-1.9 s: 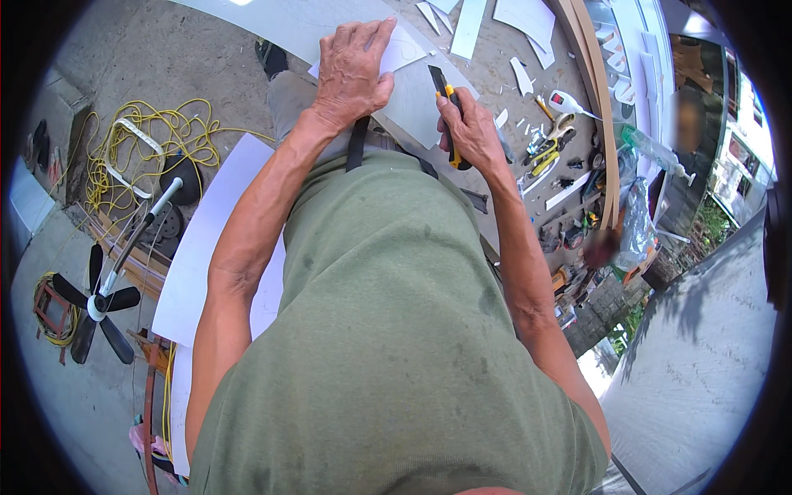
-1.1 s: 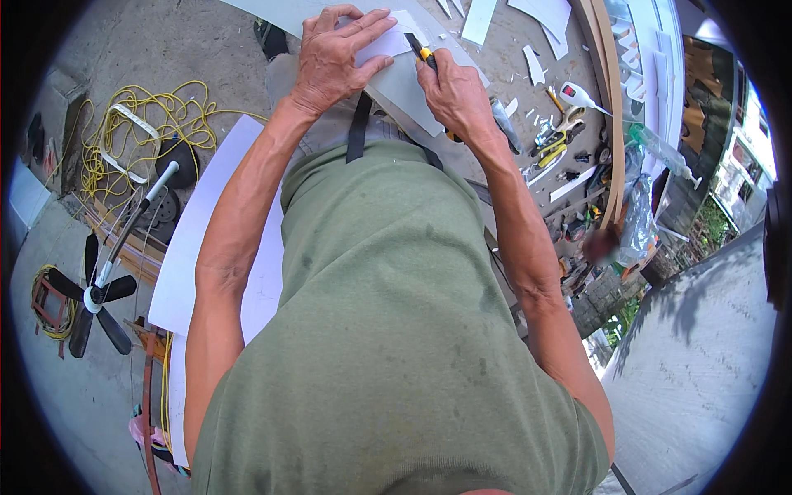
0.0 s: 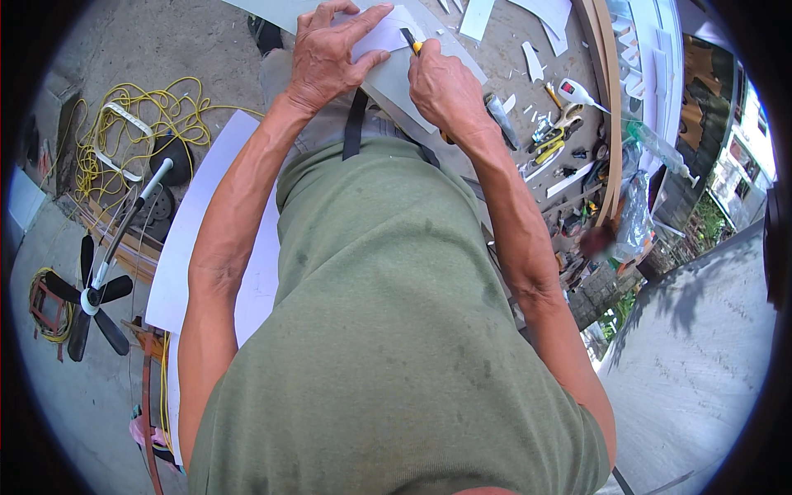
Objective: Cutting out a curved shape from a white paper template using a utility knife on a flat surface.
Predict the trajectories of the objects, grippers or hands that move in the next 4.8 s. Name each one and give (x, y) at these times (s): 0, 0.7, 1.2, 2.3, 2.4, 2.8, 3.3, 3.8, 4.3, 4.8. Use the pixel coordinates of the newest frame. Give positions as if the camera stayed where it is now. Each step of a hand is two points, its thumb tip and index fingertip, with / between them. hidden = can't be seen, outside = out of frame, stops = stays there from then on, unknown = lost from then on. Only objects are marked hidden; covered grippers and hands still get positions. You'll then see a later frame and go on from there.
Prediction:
yellow and black utility knife: (428, 74) (426, 79) (423, 82) (456, 68) (451, 71) (445, 74) (444, 81) (448, 74) stops
right hand: (413, 63)/(431, 65) (410, 58)/(430, 66) (406, 61)/(425, 70) (429, 55)/(442, 61) (423, 56)/(439, 62) (423, 62)/(443, 62) (421, 66)/(442, 67) (438, 63)/(445, 61) (443, 68)/(447, 65) (443, 69)/(448, 66)

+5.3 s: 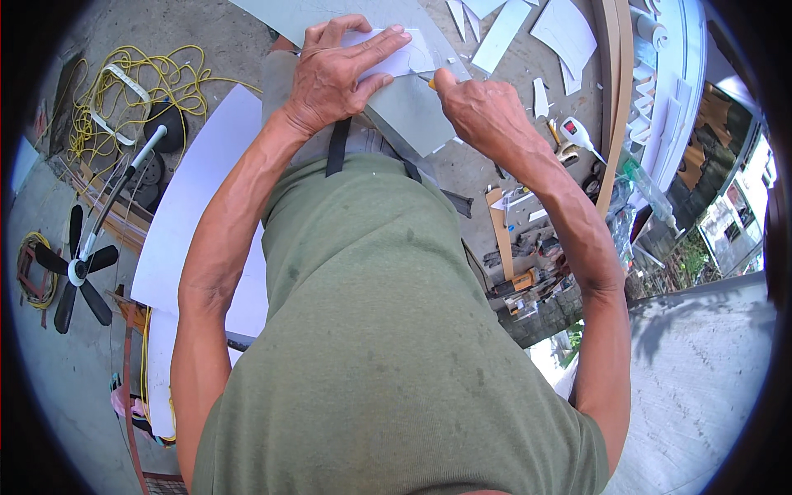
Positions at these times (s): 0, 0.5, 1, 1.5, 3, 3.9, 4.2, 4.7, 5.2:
yellow and black utility knife: (462, 105) (430, 111) (434, 111) (443, 109) (467, 113) (455, 101) (450, 102) (444, 107) (456, 101)
white paper template piece: (379, 52) (373, 32) (371, 38) hidden (365, 41) (375, 48) stops
right hand: (447, 90)/(457, 89) (422, 110)/(430, 104) (428, 104)/(434, 99) (437, 99)/(442, 96) (450, 100)/(467, 107) (435, 89)/(453, 94) (434, 91)/(450, 94) (432, 100)/(445, 99) (443, 93)/(454, 94)

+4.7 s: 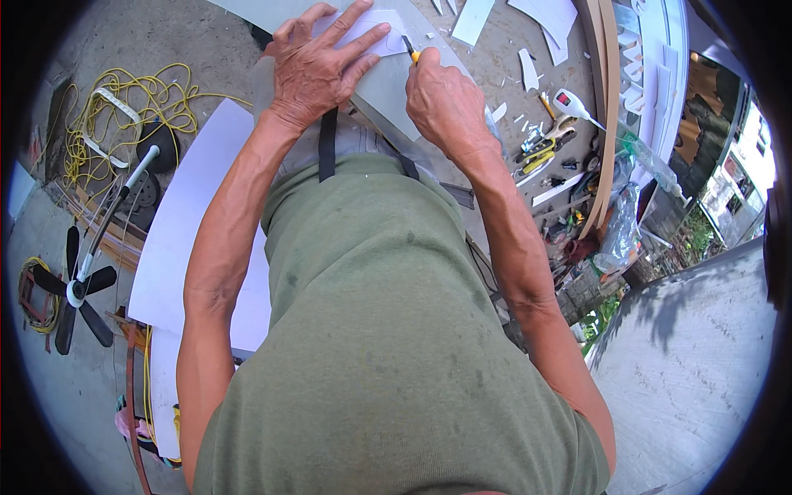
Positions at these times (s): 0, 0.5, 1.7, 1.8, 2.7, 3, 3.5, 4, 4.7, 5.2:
yellow and black utility knife: (431, 87) (443, 78) (414, 98) (415, 100) (416, 102) (418, 100) (417, 113) (412, 120) (445, 108) (521, 141)
white paper template piece: (354, 35) (355, 33) (359, 42) (359, 43) (365, 59) (363, 57) (366, 61) (365, 55) (379, 76) (393, 55)
left hand: (375, 58)/(391, 28) (374, 58)/(391, 30) (374, 59)/(387, 31) (375, 60)/(387, 32) (374, 78)/(384, 44) (374, 79)/(384, 46) (375, 80)/(384, 48) (375, 76)/(382, 43) (381, 65)/(389, 43) (411, 157)/(438, 151)
right hand: (418, 80)/(431, 78) (429, 71)/(440, 73) (402, 79)/(419, 88) (402, 83)/(418, 90) (402, 90)/(418, 92) (407, 90)/(422, 92) (403, 91)/(418, 99) (404, 100)/(418, 107) (430, 80)/(429, 77) (499, 126)/(488, 103)

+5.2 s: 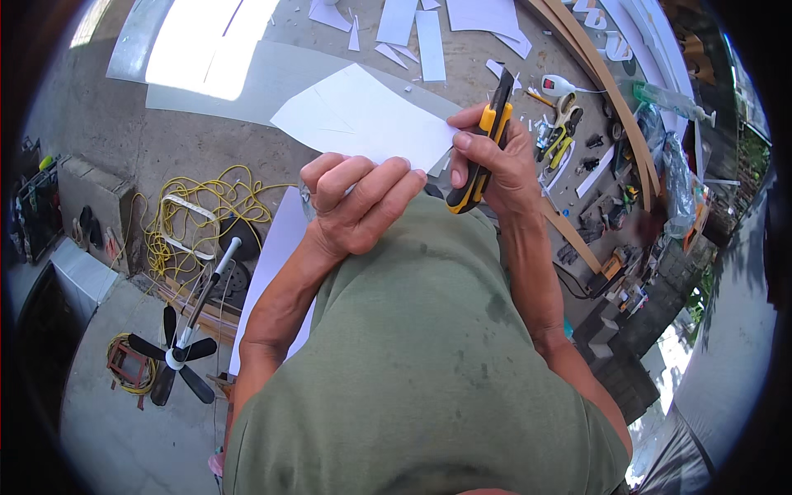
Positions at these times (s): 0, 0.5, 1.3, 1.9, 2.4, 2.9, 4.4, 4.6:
yellow and black utility knife: (486, 140) (510, 139) (493, 153) (453, 146) (447, 143) (442, 147) (409, 121) (411, 124)
white paper template piece: (361, 124) (375, 112) (379, 125) (396, 154) (390, 151) (337, 96) stops
left hand: (407, 188)/(416, 175) (415, 186)/(425, 177) (403, 169)/(422, 155) (400, 142)/(397, 134) (397, 129)/(395, 120) (357, 106)/(378, 75) (370, 126)/(352, 79) (370, 125)/(352, 78)
right hand: (459, 137)/(450, 124) (475, 141)/(470, 118) (462, 155)/(452, 128) (422, 140)/(427, 136) (420, 132)/(424, 132) (428, 133)/(431, 141) (399, 123)/(407, 118) (397, 124)/(409, 120)

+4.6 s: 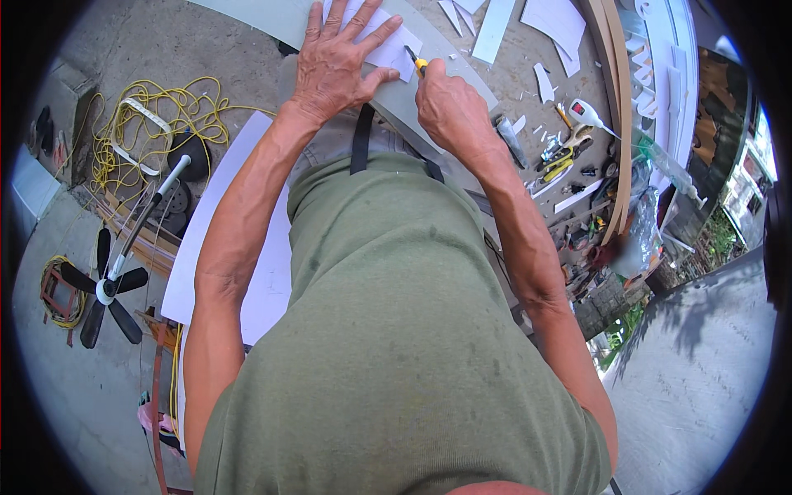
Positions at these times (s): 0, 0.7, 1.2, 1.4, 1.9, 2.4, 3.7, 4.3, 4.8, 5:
yellow and black utility knife: (437, 93) (437, 103) (428, 109) (451, 106) (457, 99) (453, 102) (439, 119) (462, 106) (447, 88) (436, 86)
white paper template piece: (374, 37) (373, 38) (373, 38) (371, 51) (370, 62) (368, 63) hidden (370, 61) (374, 50) (378, 54)
right hand: (423, 87)/(436, 87) (425, 100)/(436, 98) (418, 103)/(432, 102) (441, 98)/(451, 97) (447, 96)/(457, 94) (442, 100)/(453, 98) (425, 115)/(439, 115) (449, 90)/(453, 102) (434, 73)/(438, 80) (418, 76)/(429, 81)

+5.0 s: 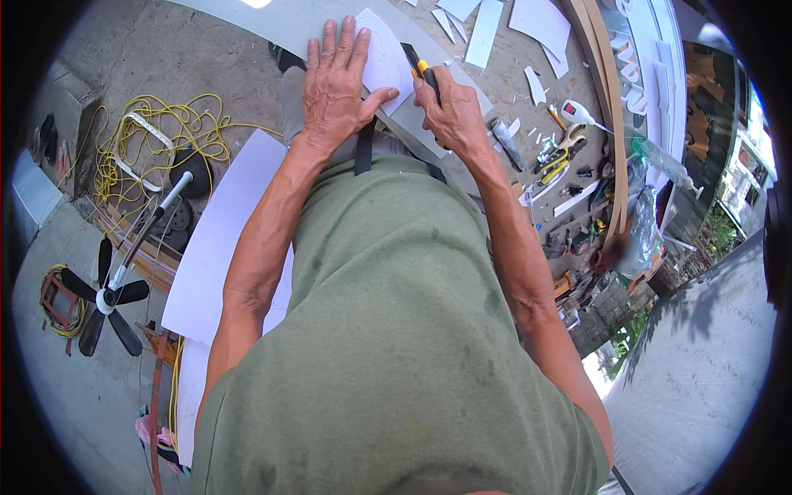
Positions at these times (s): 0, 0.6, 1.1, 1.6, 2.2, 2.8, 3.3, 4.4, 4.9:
yellow and black utility knife: (433, 92) (425, 82) (426, 83) (426, 80) (430, 98) (432, 116) (430, 123) (449, 116) (449, 122)
right hand: (416, 82)/(426, 88) (406, 71)/(424, 75) (404, 72)/(424, 74) (405, 67)/(424, 74) (410, 84)/(429, 89) (418, 107)/(433, 111) (415, 114)/(432, 116) (434, 108)/(448, 110) (436, 117)/(448, 119)

